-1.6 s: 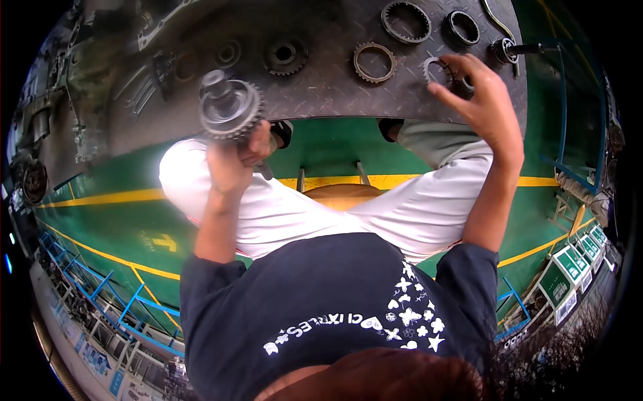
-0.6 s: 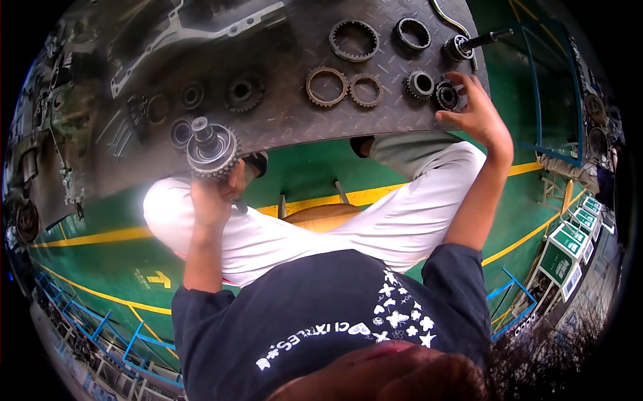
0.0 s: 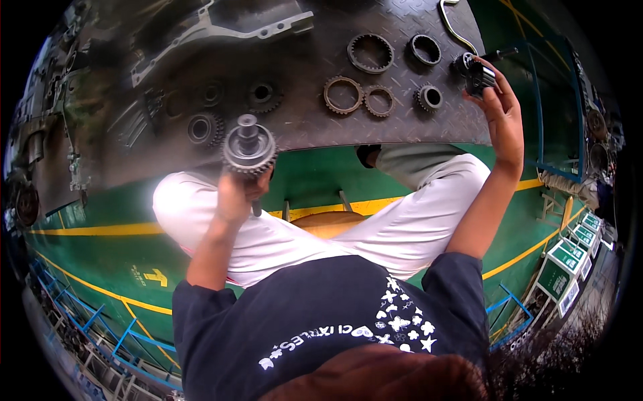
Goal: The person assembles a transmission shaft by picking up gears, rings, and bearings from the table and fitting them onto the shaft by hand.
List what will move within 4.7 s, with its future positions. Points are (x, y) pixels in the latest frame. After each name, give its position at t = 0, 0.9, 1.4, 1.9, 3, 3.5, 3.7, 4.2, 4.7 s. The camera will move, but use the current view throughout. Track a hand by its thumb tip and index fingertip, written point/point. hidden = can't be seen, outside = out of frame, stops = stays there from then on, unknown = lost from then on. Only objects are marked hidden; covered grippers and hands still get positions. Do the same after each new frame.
steel transmission shaft: (247, 134) (342, 146) (342, 131) (315, 166) (304, 179) (255, 142) (250, 134) (265, 151) (273, 150)
large helical gear with cone: (249, 151) (314, 166) (317, 156) (323, 153) (285, 191) (249, 164) (244, 158) (259, 165) (264, 164)
splined synchronizer hub: (479, 78) (319, 159) (321, 148) (326, 142) (289, 122) stops
ball bearing: (211, 94) (211, 94) (211, 94) (211, 94) (211, 94) (196, 76) (209, 112) (245, 145) (258, 144)
left hand: (243, 157)/(257, 177) (295, 155)/(314, 181) (296, 156)/(310, 172) (336, 181)/(317, 140) (291, 241)/(288, 149) (244, 194)/(268, 151) (243, 183)/(269, 148) (262, 191)/(282, 151) (277, 195)/(284, 153)
right hand: (478, 87)/(473, 65) (333, 182)/(308, 133) (345, 168)/(313, 125) (338, 164)/(315, 120) (274, 117)/(251, 86) (216, 84)/(196, 62) (225, 129)/(208, 88) (283, 161)/(230, 125) (291, 165)/(246, 125)

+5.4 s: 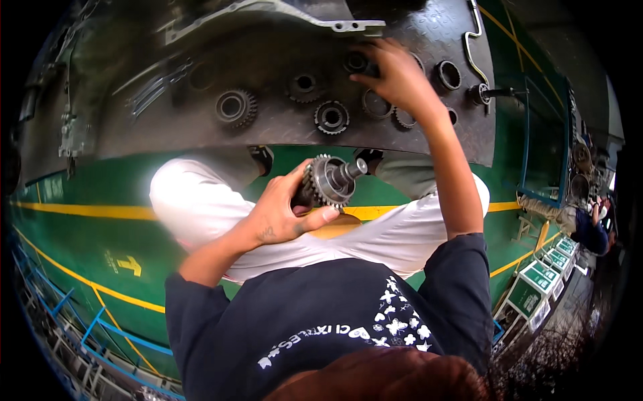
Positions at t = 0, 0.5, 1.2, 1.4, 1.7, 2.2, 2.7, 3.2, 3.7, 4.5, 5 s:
steel transmission shaft: (347, 173) (381, 228) (371, 201) (357, 177) (337, 158) (354, 144) (330, 176) (309, 206) (283, 222) (317, 218) (371, 176)
large helical gear with cone: (329, 181) (368, 228) (351, 204) (339, 186) (326, 169) (323, 165) (316, 172) (301, 205) (283, 219) (321, 208) (355, 177)
large dark toothed hub: (304, 86) (304, 86) (311, 71) (382, 88) (352, 142) (335, 156) (335, 166) (392, 128) (300, 83) stops
small helical gear: (451, 117) (451, 117) (451, 117) (451, 117) (451, 117) (451, 117) (451, 117) (451, 117) (451, 117) (451, 117) (466, 130)
left hand: (336, 216)/(332, 169) (359, 258)/(370, 205) (347, 240)/(347, 185) (341, 219)/(339, 177) (337, 194)/(337, 164) (339, 195)/(330, 156) (335, 192)/(319, 146) (323, 222)/(330, 200) (312, 231)/(315, 223) (348, 220)/(350, 211) (360, 199)/(364, 185)
right hand: (367, 76)/(367, 45) (313, 103)/(298, 66) (320, 83)/(310, 49) (413, 67)/(346, 62) (343, 176)/(346, 90) (332, 193)/(321, 114) (313, 164)/(311, 142) (358, 142)/(368, 112) (286, 99)/(288, 61) (451, 140)/(459, 106) (461, 152)/(458, 113)

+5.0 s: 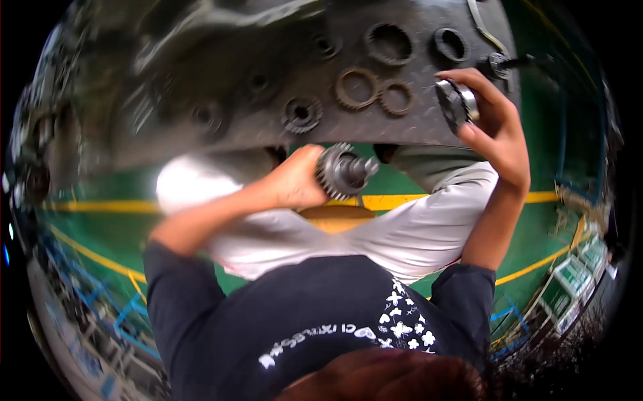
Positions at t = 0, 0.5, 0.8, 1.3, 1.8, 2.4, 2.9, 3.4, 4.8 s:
steel transmission shaft: (359, 168) (376, 159) (379, 148) (365, 153) (358, 130) (375, 154) (379, 156) (376, 154) (297, 191)
large helical gear with cone: (340, 171) (338, 171) (342, 163) (344, 163) (328, 158) (336, 163) (343, 166) (342, 165) (289, 191)
small helical gear: (456, 105) (354, 167) (353, 160) (397, 128) (332, 145) (346, 160) (354, 161) (368, 156) (448, 88)
left hand: (346, 194)/(351, 179) (348, 191)/(349, 174) (348, 189)/(364, 160) (352, 190)/(355, 172) (358, 187)/(365, 138) (347, 187)/(353, 165) (337, 184)/(337, 175) (344, 186)/(350, 170) (310, 210)/(317, 198)
right hand: (449, 135)/(442, 84) (363, 193)/(339, 144) (361, 186)/(335, 139) (395, 162)/(382, 82) (329, 183)/(329, 90) (337, 194)/(325, 133) (339, 184)/(355, 144) (362, 180)/(343, 127) (438, 93)/(446, 71)

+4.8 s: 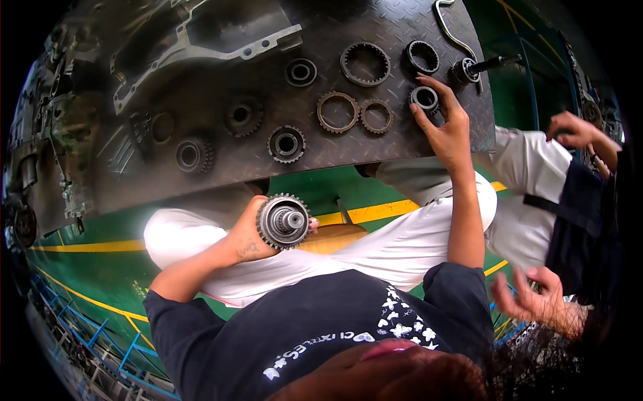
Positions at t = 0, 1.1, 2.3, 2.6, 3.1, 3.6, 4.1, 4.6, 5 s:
steel transmission shaft: (289, 221) (136, 337) (237, 232) (264, 214) (244, 224) (270, 218) (303, 199) (298, 178) (291, 179)
large helical gear with cone: (282, 222) (115, 354) (240, 245) (260, 223) (242, 230) (267, 226) (295, 209) (293, 197) (285, 196)
left hand: (305, 238)/(310, 226) (106, 345)/(106, 336) (276, 255)/(269, 250) (292, 233)/(284, 233) (279, 233)/(271, 235) (305, 234)/(300, 230) (315, 227)/(319, 212) (327, 207)/(318, 206) (320, 210)/(312, 194)
right hand: (416, 107)/(422, 84) (256, 318)/(231, 312) (419, 219)/(410, 180) (413, 221)/(387, 194) (393, 152)/(378, 147) (572, 47)/(539, 26) (364, 102)/(358, 86) (340, 169)/(327, 157) (321, 200)/(301, 192)

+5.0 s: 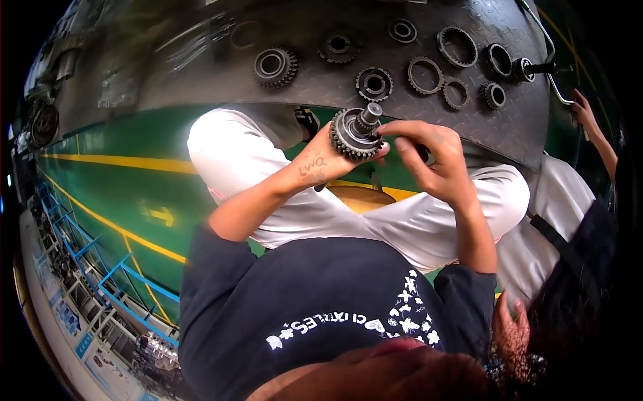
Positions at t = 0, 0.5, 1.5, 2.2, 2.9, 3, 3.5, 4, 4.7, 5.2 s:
steel transmission shaft: (367, 119) (349, 124) (348, 119) (352, 108) (344, 112) (343, 112) (342, 114) (343, 114) (347, 114) (340, 113)
large helical gear with cone: (356, 133) (344, 137) (344, 133) (345, 125) (341, 127) (338, 128) (337, 129) (337, 130) (341, 130) (334, 129)
left hand: (387, 157)/(380, 141) (379, 152)/(367, 152) (376, 146)/(364, 147) (377, 138)/(365, 140) (373, 138)/(361, 145) (372, 139)/(360, 146) (370, 142)/(361, 146) (371, 143)/(361, 145) (369, 142)/(359, 146) (365, 141)/(358, 143)
right hand: (397, 144)/(384, 128) (506, 86)/(505, 72) (489, 108)/(495, 84) (491, 108)/(498, 85) (490, 93)/(496, 78) (475, 95)/(479, 78) (457, 109)/(456, 80) (462, 110)/(458, 80) (571, 100)/(560, 84) (449, 102)/(450, 78)

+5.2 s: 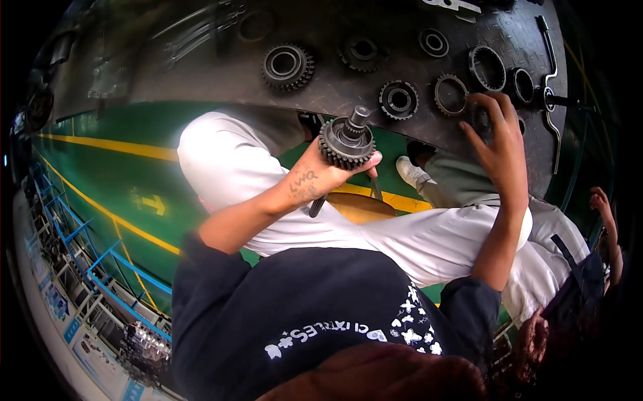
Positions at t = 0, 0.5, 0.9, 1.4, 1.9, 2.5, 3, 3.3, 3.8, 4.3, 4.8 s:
steel transmission shaft: (355, 125) (408, 155) (412, 155) (440, 127) (473, 159) (450, 142) (439, 152) (437, 163) (425, 162) (408, 117) (382, 115)
large helical gear with cone: (347, 142) (391, 167) (517, 133) (480, 155) (501, 136) (485, 140) (478, 139) (471, 136) (485, 136) (494, 159) (590, 220)
needle roller bearing: hidden hidden hidden hidden hidden hidden hidden hidden (464, 136) (468, 135) (608, 223)
left hand: (381, 160)/(371, 159) (403, 192)/(413, 169) (437, 181)/(419, 187) (466, 158)/(448, 172) (489, 165)/(493, 144) (475, 159)/(472, 144) (461, 157)/(458, 146) (461, 157)/(461, 145) (459, 152)/(456, 139) (453, 141)/(447, 136) (436, 134)/(435, 124)
right hand: (470, 124)/(475, 100) (383, 206)/(383, 122) (544, 124)/(514, 99) (496, 128)/(463, 115) (531, 114)/(502, 86) (509, 112)/(476, 104) (501, 112)/(465, 111) (495, 111)/(461, 110) (509, 111)/(484, 106) (471, 156)/(463, 120) (606, 225)/(607, 200)

